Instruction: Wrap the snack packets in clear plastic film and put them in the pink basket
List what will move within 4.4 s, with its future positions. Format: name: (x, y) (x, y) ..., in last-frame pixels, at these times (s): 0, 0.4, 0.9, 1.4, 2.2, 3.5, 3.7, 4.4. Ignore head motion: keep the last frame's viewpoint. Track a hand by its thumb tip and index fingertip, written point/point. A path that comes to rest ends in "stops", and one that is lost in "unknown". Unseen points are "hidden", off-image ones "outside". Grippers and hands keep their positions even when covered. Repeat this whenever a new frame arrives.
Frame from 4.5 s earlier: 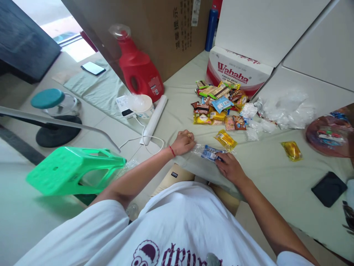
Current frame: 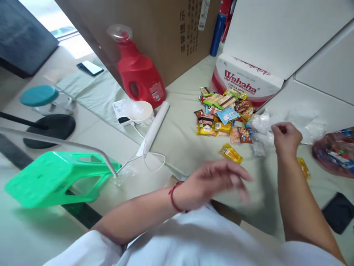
clear plastic film: hidden (227, 167) (226, 160) (232, 167) (237, 166) (220, 174) (218, 174) (215, 176)
left hand: (236, 205)/(240, 202) (226, 158)/(222, 158) (228, 160)/(221, 155) (221, 161)/(215, 161) (241, 171)/(230, 173) unknown
right hand: (272, 127)/(273, 125) (240, 176)/(239, 174) (223, 169)/(221, 171) (253, 171)/(252, 172) (246, 177)/(243, 172) (221, 180)/(218, 182) (221, 190)/(217, 189) (194, 201)/(193, 202)

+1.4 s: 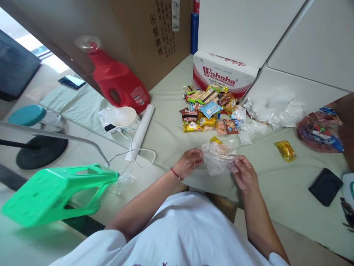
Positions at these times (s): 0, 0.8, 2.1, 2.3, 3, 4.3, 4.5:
clear plastic film: (217, 158) (221, 157) (206, 166) (205, 167) (203, 170) (208, 173) (213, 171)
yellow snack packet: (217, 143) (217, 143) (217, 143) (217, 143) (217, 143) (222, 147) (233, 150)
left hand: (204, 154)/(201, 155) (224, 161)/(215, 164) unknown
right hand: (235, 159)/(237, 161) (229, 165)/(228, 161) (207, 172)/(205, 174) (207, 181)/(205, 181) (186, 196)/(185, 197) (221, 152)/(224, 149) (256, 155)/(256, 156)

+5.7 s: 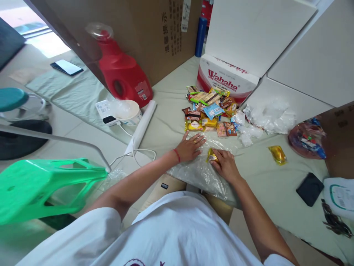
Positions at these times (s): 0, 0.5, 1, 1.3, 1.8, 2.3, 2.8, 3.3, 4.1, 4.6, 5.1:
clear plastic film: (206, 168) (206, 166) (205, 165) (205, 165) (203, 166) (207, 166) (201, 161) (203, 169) (202, 167) (204, 157) (207, 157)
yellow snack packet: (213, 157) (217, 159) (217, 159) (217, 159) (217, 159) (219, 153) (197, 154) (200, 156) (197, 154) (199, 158) (207, 157)
light blue snack packet: hidden (238, 127) (243, 124) (256, 136) (215, 156) (225, 153) (204, 156) (212, 159) (204, 154) (197, 158) (198, 158)
crumpled white plastic wad: (238, 117) (238, 117) (237, 116) (225, 126) stops
left hand: (202, 152)/(207, 142) (197, 151)/(203, 143) (198, 151)/(202, 142) (198, 151)/(203, 143) (198, 151)/(203, 143) (198, 152)/(203, 143) (188, 149)/(196, 138) (181, 176)/(192, 161) (165, 173)/(183, 165) (185, 156)/(189, 157) (187, 143)/(186, 148)
right hand: (211, 162)/(211, 150) (249, 129)/(248, 131) (242, 125)/(246, 124) (251, 136)/(254, 138) (215, 163)/(217, 149) (224, 160)/(224, 146) (201, 166)/(204, 147) (216, 183)/(212, 182) (207, 162)/(205, 146) (202, 162)/(199, 150) (212, 148)/(204, 145)

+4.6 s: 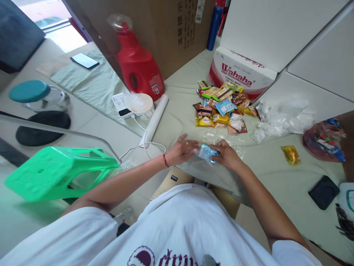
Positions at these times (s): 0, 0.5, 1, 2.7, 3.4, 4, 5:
yellow snack packet: (209, 153) (218, 152) (218, 152) hidden hidden hidden (219, 152)
left hand: (197, 150)/(200, 152) (198, 138)/(196, 142) (195, 138)/(194, 142) unknown
right hand: (212, 158)/(208, 146) (223, 144)/(214, 141) (225, 142)/(223, 143) (208, 154)/(201, 148) (205, 156)/(198, 151) (210, 154)/(211, 145) (227, 165)/(222, 160)

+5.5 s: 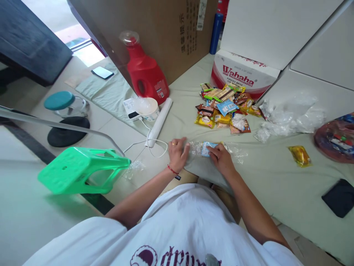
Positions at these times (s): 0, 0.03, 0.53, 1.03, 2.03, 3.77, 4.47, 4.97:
clear plastic film: (215, 151) (216, 151) (227, 151) (227, 150) (223, 147) (343, 139) stops
yellow snack packet: (217, 148) (218, 148) (222, 147) (225, 148) (223, 145) (341, 139) stops
light blue snack packet: (207, 149) (208, 149) (212, 148) (215, 149) (215, 149) hidden hidden hidden
clear plastic film: hidden hidden hidden hidden hidden hidden (230, 140) (233, 148)
left hand: (189, 147)/(190, 144) (191, 146)/(190, 141) (209, 146)/(210, 152) (211, 149)/(207, 142) (212, 150)/(210, 145) (210, 159)/(215, 158) (220, 148)/(215, 144) (206, 139)/(205, 146)
right hand: (210, 152)/(206, 148) (211, 152)/(206, 148) (213, 152)/(209, 145) (227, 164)/(222, 161) (233, 147)/(234, 143) (339, 135)/(337, 133) (236, 149)/(239, 150) (243, 157)/(245, 156)

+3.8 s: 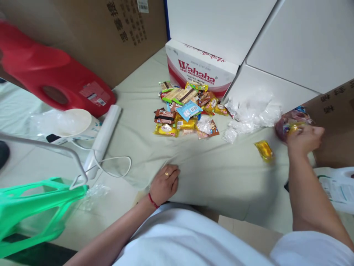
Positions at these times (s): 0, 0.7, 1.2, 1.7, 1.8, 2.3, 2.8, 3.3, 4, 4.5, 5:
clear plastic film: (296, 129) (297, 137) stops
yellow snack packet: (295, 129) (296, 138) stops
clear plastic film: hidden (192, 154) (197, 162) (191, 165) (189, 172) (180, 180) (183, 178) (174, 176) (177, 169) (170, 175) (174, 179)
left hand: (175, 177)/(182, 174) (180, 168)/(176, 160) (164, 157)/(167, 164) (179, 167)/(176, 168) (179, 173)/(180, 170) (158, 176)/(163, 174) (165, 173)/(166, 174) (171, 171)/(168, 171) (152, 159)/(150, 161) (150, 173)/(146, 173) (147, 151)/(145, 157)
right hand: (293, 128)/(291, 125) (198, 165)/(203, 164) (208, 171)/(211, 169) (209, 173)/(211, 168) (208, 169)/(215, 158) (193, 176)/(194, 168) unknown

